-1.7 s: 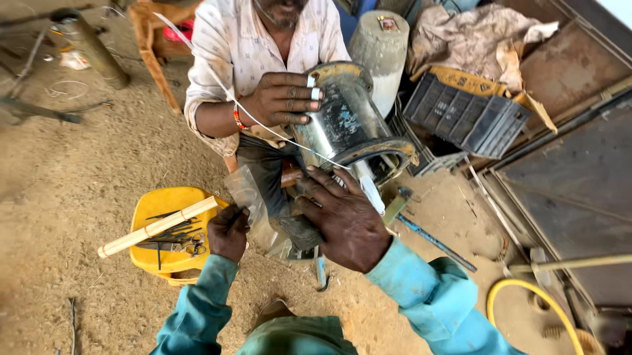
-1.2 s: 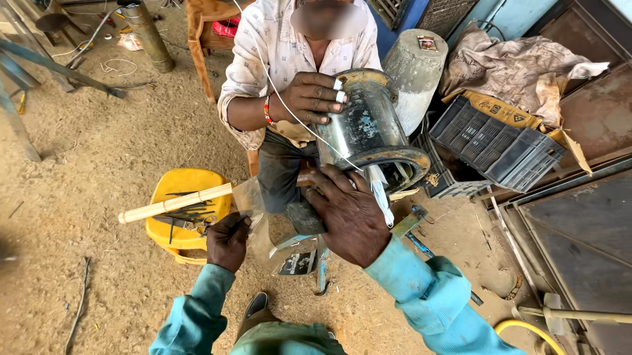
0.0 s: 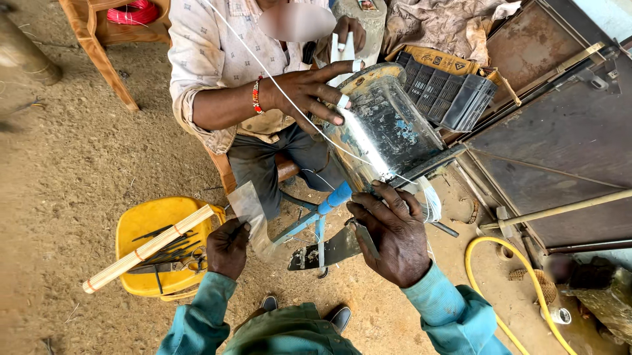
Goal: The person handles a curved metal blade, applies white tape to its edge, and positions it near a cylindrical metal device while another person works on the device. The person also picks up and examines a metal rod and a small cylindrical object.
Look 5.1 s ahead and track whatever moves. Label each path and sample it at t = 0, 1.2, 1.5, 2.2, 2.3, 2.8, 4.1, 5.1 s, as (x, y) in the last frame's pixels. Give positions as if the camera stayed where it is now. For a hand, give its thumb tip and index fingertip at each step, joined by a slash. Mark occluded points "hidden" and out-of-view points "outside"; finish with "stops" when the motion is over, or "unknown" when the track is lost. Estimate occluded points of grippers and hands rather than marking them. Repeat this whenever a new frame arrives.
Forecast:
curved dark metal strip: (334, 247) (353, 230) (358, 225) (337, 235) (323, 229) (222, 195) (224, 185) (218, 191)
clear plastic strip: (251, 215) (288, 189) (285, 193) (250, 148) (263, 142) (340, 109) stops
cylindrical metal motor housing: (387, 133) (386, 144) (385, 143) (404, 147) stops
left hand: (248, 226)/(249, 222) (283, 206)/(287, 202) (280, 210)/(284, 206) (254, 169)/(257, 164) (254, 165)/(249, 153) (283, 215)/(291, 212) (267, 217)/(269, 217) (264, 228)/(267, 226)
right hand: (357, 229)/(352, 207) (380, 235)/(375, 219) (381, 233)/(374, 214) (391, 231)/(391, 212) (380, 236)/(385, 217) (282, 285)/(300, 240) (390, 229)/(402, 197) (457, 247)/(485, 223)

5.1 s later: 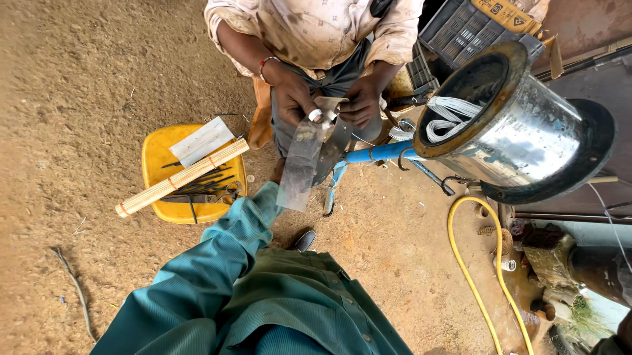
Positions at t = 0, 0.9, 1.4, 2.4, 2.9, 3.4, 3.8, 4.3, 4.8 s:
curved dark metal strip: (334, 148) (349, 121) (335, 126) (372, 37) stops
cylindrical metal motor housing: (512, 126) (512, 126) (512, 126) (524, 132) (526, 133) (507, 122) (512, 116) (509, 115) (504, 116)
left hand: (316, 174)/(316, 172) (317, 160)/(315, 151) (308, 170)/(302, 154) (317, 185)/(314, 175) (325, 180)/(324, 171) (355, 186)/(353, 176) (363, 184)/(361, 174) (373, 181)/(372, 173) (394, 179)/(395, 171)
right hand: (585, 245)/(615, 227) outside (626, 214)/(625, 209) (571, 190)/(602, 168) (554, 177)/(600, 153) (527, 108)/(555, 77) (517, 73)/(538, 44) (488, 82)/(531, 48) (488, 82)/(532, 49)

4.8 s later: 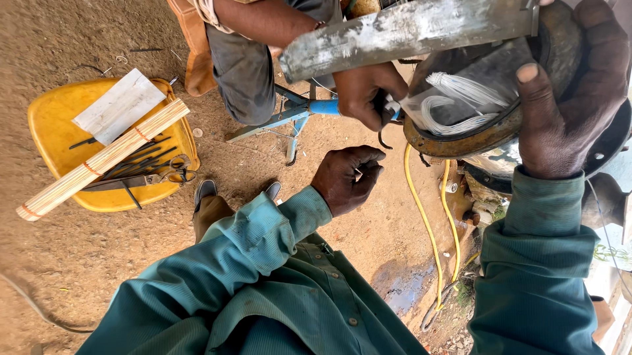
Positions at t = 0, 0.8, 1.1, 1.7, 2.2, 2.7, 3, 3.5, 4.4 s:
curved dark metal strip: (410, 32) (410, 32) (410, 32) (410, 32) (410, 32) (410, 32) (410, 32) (410, 32) (513, 83)
cylindrical metal motor housing: (509, 94) (516, 95) (512, 96) (511, 99) (519, 98) (512, 96) (517, 97) (513, 97) (523, 97)
left hand: (379, 169)/(379, 158) (370, 154)/(355, 118) (371, 154)/(360, 116) (383, 149)/(377, 130) (445, 135)/(445, 107) (460, 137)/(470, 123) (448, 150)/(461, 130) (406, 134)/(432, 140) (475, 97)/(481, 78)
right hand: (521, 71)/(579, 21) (576, 73)/(608, 16) (578, 69)/(612, 17) (590, 71)/(602, 18) (610, 74)/(595, 28) (600, 71)/(617, 17) (598, 69)/(622, 16) (599, 70)/(617, 15) (599, 67)/(616, 15)

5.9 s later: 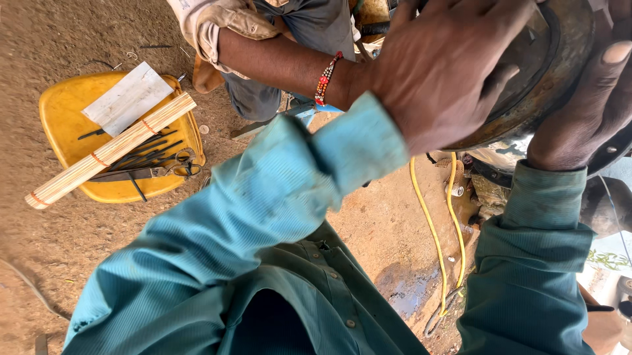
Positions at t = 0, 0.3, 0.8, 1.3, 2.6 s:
curved dark metal strip: (523, 54) (462, 110) (504, 92) stops
cylindrical metal motor housing: (531, 87) (518, 83) (520, 86) (517, 87) (512, 87)
left hand: (502, 66)/outside (382, 154)/(394, 121) (329, 161)/(329, 140) (320, 163)/(322, 142) (365, 181)/(353, 135)
right hand: (616, 59)/(597, 13) (609, 69)/(581, 19) (605, 65)/(584, 25) (606, 59)/(587, 22) (603, 59)/(593, 18)

